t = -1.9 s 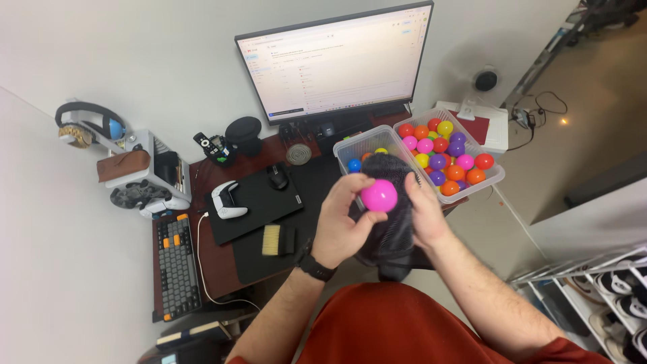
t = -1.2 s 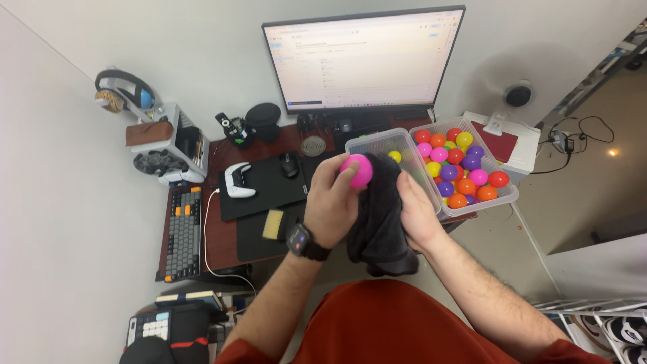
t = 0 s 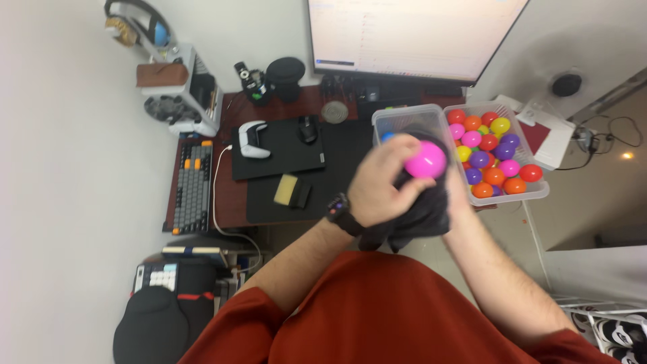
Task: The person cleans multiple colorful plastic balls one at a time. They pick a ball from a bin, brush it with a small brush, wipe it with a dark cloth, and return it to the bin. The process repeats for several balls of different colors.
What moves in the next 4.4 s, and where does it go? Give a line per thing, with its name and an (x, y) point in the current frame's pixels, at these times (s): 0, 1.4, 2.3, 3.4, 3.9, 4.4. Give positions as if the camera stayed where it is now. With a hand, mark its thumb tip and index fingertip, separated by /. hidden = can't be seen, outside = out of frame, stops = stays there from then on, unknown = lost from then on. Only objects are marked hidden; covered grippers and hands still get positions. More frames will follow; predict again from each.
pink plastic ball: (426, 161) (367, 146) (388, 164) (398, 162) (385, 154) (383, 163)
dark gray cloth: (420, 202) (381, 197) (386, 205) (395, 205) (386, 200) (401, 185)
left hand: (428, 180)/(416, 149) (379, 170)/(370, 149) (389, 179)/(380, 154) (391, 176)/(384, 154) (389, 172)/(381, 147) (384, 178)/(374, 139)
right hand: (437, 145)/(415, 135) (413, 152)/(398, 144) (418, 153)/(399, 147) (423, 153)/(399, 149) (422, 153)/(402, 145) (412, 156)/(410, 145)

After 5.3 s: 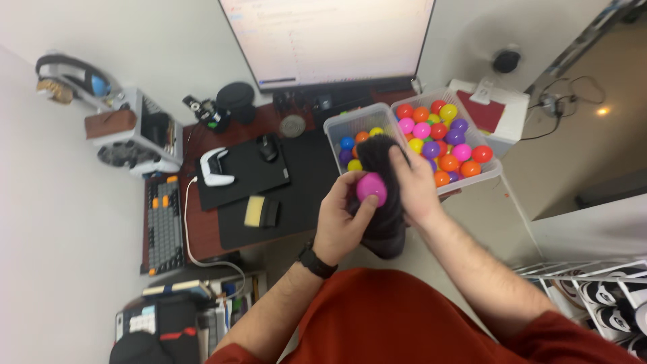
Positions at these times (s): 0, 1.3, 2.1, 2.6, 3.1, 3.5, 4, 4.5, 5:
pink plastic ball: (371, 189) (347, 188) (261, 173) (293, 163) (414, 160) (457, 168) stops
dark gray cloth: (383, 202) (370, 195) (272, 220) (297, 207) (394, 232) (443, 220) (413, 224) (333, 209) (303, 201)
red plastic ball: hidden hidden (383, 189) (383, 189) (383, 189) (383, 189) (381, 188) (282, 182) (208, 218)
left hand: (370, 195)/(361, 174) (351, 194)/(351, 171) (274, 190)/(262, 165) (301, 172)/(295, 154) (415, 169)/(416, 149) (397, 160)/(399, 151) (375, 194)/(381, 182) (288, 189)/(277, 176) (222, 224)/(206, 209)
right hand: (387, 159)/(375, 155) (368, 171)/(367, 164) (301, 174)/(285, 178) (330, 173)/(317, 173) (438, 217)/(414, 209) (484, 212)/(461, 204) (446, 203)/(423, 202) (353, 174)/(344, 180) (270, 210)/(277, 184)

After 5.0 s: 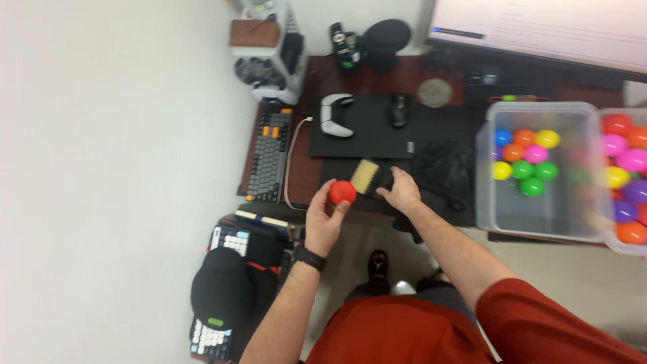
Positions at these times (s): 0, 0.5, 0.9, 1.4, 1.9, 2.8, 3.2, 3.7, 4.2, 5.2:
red plastic ball: (343, 193) (326, 198) (378, 186) (420, 193) (400, 184) (484, 253) (566, 310) outside (620, 323) (619, 302)
small black brush with yellow bristles: (372, 179) (380, 180) (408, 188) (468, 184) (451, 189) (530, 269) (634, 324) outside outside outside
left hand: (348, 202)/(335, 178) (336, 210)/(320, 185) (384, 199)/(382, 171) (421, 206)/(423, 179) (406, 200)/(391, 174) (467, 259)/(490, 207) (537, 305)/(569, 248) (597, 332)/(604, 265) (584, 323)/(578, 260) (587, 289)/(592, 266)
right hand: (378, 190)/(394, 164) (381, 191)/(393, 179) (430, 181)/(438, 174) (491, 191)/(499, 185) (472, 199)/(476, 190) (548, 266)/(566, 259) outside outside outside outside

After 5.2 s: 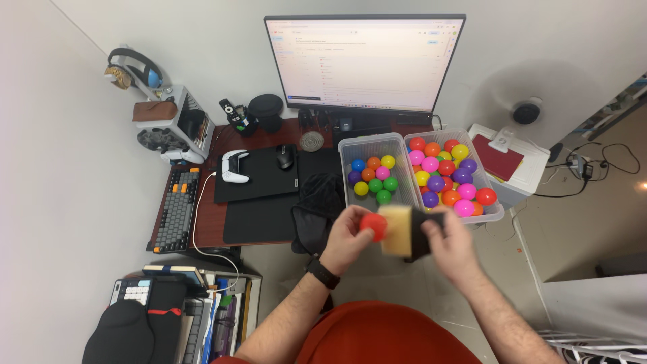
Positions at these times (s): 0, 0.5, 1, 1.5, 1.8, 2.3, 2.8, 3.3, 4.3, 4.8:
red plastic ball: (373, 226) (382, 225) (381, 216) (378, 209) (371, 208) (374, 205) (375, 208) (321, 188) (269, 182) (261, 191)
small black brush with yellow bristles: (410, 232) (431, 204) (429, 224) (417, 237) (408, 227) (409, 236) (413, 192) (326, 206) (230, 183) (206, 157)
left hand: (372, 229)/(374, 213) (372, 218)/(384, 211) (380, 214)/(389, 206) (373, 209)/(381, 200) (365, 205)/(378, 199) (366, 204)/(377, 195) (369, 208)/(375, 196) (315, 186)/(328, 179) (264, 175)/(278, 175) (267, 193)/(267, 185)
right hand: (427, 220)/(430, 211) (444, 209)/(447, 200) (438, 219)/(443, 209) (425, 224)/(431, 215) (422, 218)/(427, 208) (421, 220)/(428, 211) (434, 193)/(439, 186) (368, 207)/(372, 196) (307, 191)/(313, 183) (305, 172)/(310, 165)

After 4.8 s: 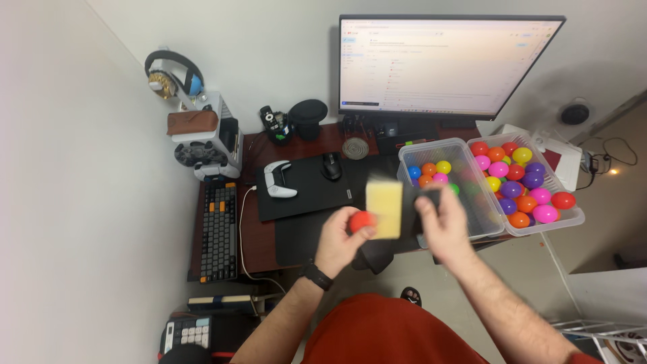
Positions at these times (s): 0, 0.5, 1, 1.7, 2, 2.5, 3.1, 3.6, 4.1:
dark gray cloth: (377, 248) (377, 248) (377, 248) (377, 248) (377, 248) (377, 248) (377, 248) (374, 216) (384, 216)
red plastic ball: (361, 222) (360, 229) (348, 219) (355, 206) (358, 218) (347, 206) (323, 213) (312, 235) (323, 230)
small black brush with yellow bristles: (398, 209) (390, 215) (387, 232) (385, 218) (392, 192) (374, 222) (342, 235) (327, 233) (327, 233)
left hand: (371, 225)/(364, 215) (356, 220)/(361, 216) (346, 214)/(357, 211) (349, 201)/(359, 198) (352, 208)/(361, 205) (344, 201)/(353, 198) (316, 207)/(324, 204) (309, 231)/(313, 225) (325, 232)/(329, 217)
right hand: (419, 202)/(421, 193) (407, 212)/(409, 204) (400, 220)/(404, 210) (400, 216)/(404, 205) (410, 196)/(413, 189) (391, 217)/(394, 210) (350, 231)/(356, 231) (380, 199)/(403, 200) (407, 212)/(403, 194)

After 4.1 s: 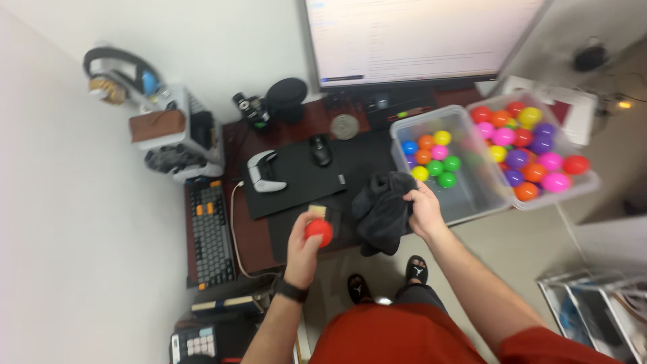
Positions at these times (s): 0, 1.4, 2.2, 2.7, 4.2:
dark gray cloth: (383, 210) outside hidden hidden outside
red plastic ball: (318, 234) (583, 275) (600, 265) outside (555, 261)
left hand: (321, 236)/(324, 218) (575, 293)/(599, 257) (584, 282)/(607, 252) outside (556, 277)/(560, 243)
right hand: (406, 198)/(401, 179) (610, 250)/(568, 226) (640, 271)/(589, 246) (646, 265)/(597, 252) (600, 262)/(585, 238)

